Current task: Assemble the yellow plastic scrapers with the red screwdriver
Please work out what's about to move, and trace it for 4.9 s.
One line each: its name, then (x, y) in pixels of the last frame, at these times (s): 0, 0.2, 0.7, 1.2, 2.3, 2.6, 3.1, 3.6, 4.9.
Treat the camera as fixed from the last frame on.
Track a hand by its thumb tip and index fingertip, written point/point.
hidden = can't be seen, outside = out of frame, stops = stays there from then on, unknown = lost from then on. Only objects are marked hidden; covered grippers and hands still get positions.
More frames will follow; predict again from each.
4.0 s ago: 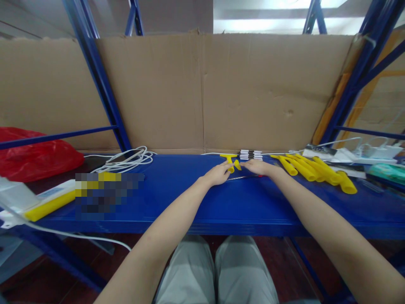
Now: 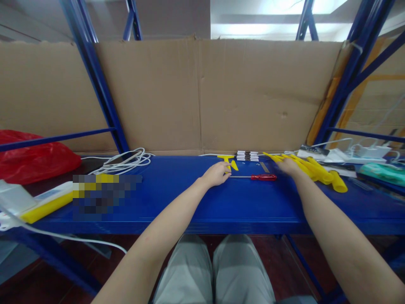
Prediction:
long-handled yellow plastic scraper: (277, 159) (274, 156) (263, 138) (211, 166) (221, 165) (200, 176) (190, 176) (191, 180) (194, 181)
red-handled screwdriver: (251, 177) (251, 177) (251, 177) (251, 177) (251, 177) (251, 177) (245, 178) (245, 179) (241, 172)
left hand: (230, 174)/(231, 174) (229, 172)/(231, 174) (224, 158)/(227, 158) (207, 154)/(210, 154) (215, 172)/(218, 161) (210, 161)/(211, 159) (202, 164)/(202, 164) (202, 168)/(201, 168) (208, 171)/(207, 171)
right hand: (276, 161)/(274, 163) (277, 156)/(274, 159) (259, 146)/(260, 144) (216, 172)/(211, 169) (231, 165)/(234, 169) (248, 160)/(250, 163) (247, 177)/(250, 178) (250, 180)/(254, 177) (247, 172)/(251, 171)

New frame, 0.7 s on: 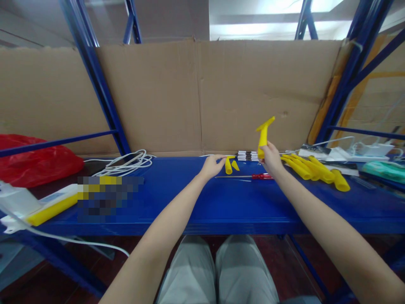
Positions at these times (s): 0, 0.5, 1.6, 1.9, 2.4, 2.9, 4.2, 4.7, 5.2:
long-handled yellow plastic scraper: (263, 138) (213, 166) (222, 165) (202, 177) (192, 177) (192, 181) (196, 182) stops
left hand: (225, 158)/(228, 158) (207, 155)/(211, 155) (216, 173)/(219, 162) (211, 162)/(212, 159) (203, 164)/(203, 165) (203, 169)/(202, 169) (209, 172)/(208, 172) stops
right hand: (260, 146)/(260, 144) (217, 173)/(212, 169) (232, 165)/(235, 169) (249, 160)/(251, 163) (248, 177)/(251, 178) (252, 180)/(256, 177) (248, 172)/(252, 171) stops

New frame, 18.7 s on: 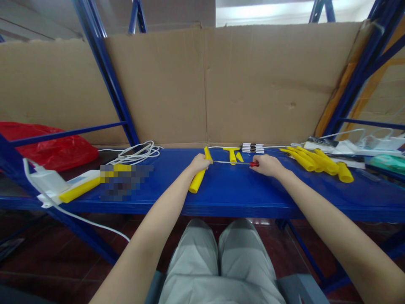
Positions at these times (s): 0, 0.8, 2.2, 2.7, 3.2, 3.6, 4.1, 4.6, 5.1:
red-handled screwdriver: (244, 164) (243, 165) (242, 166) (256, 169) stops
right hand: (252, 166)/(255, 165) (249, 169)/(251, 168) (246, 163)/(246, 161) (221, 151)/(219, 150) (218, 161)/(217, 160) (219, 162)/(218, 161) (222, 161)/(221, 162) (222, 163)/(221, 164) (223, 165)/(223, 166)

